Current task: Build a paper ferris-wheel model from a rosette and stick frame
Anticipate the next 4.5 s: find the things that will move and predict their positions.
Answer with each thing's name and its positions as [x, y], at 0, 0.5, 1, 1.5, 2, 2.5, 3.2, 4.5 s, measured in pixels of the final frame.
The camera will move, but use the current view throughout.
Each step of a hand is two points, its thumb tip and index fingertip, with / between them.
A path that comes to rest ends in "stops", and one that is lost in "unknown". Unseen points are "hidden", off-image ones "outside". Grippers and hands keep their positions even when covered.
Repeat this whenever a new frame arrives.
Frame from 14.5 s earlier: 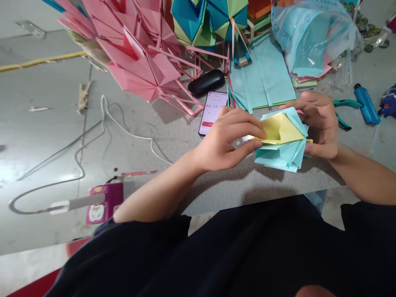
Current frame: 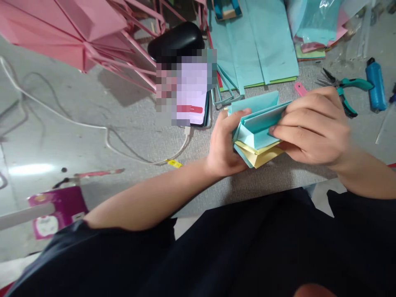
light blue and yellow paper rosette: [259, 129] [257, 125] [254, 124] [256, 122] [257, 129] [260, 130] [262, 127] [264, 120]
right hand: [267, 141]/[261, 134] [287, 128]/[278, 118] [325, 99]/[321, 107] [308, 81]/[299, 91] [261, 146]/[258, 140] [254, 155]/[265, 151] [279, 131]/[271, 134] [276, 128]/[276, 124]

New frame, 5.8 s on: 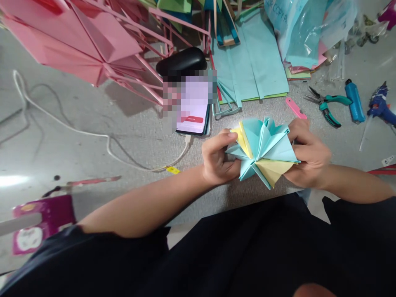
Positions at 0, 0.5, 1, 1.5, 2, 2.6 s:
light blue and yellow paper rosette: [261, 151] [265, 145] [264, 141] [265, 138] [257, 134] [283, 21]
left hand: [254, 156]/[229, 142] [256, 158]/[224, 135] [239, 152]/[225, 137] [241, 148]/[220, 135] [237, 142]/[221, 125] [252, 149]/[258, 147]
right hand: [263, 154]/[275, 163] [267, 154]/[274, 153] [267, 145]/[273, 150] [268, 145]/[270, 146] [256, 147]/[263, 141] [291, 34]/[290, 49]

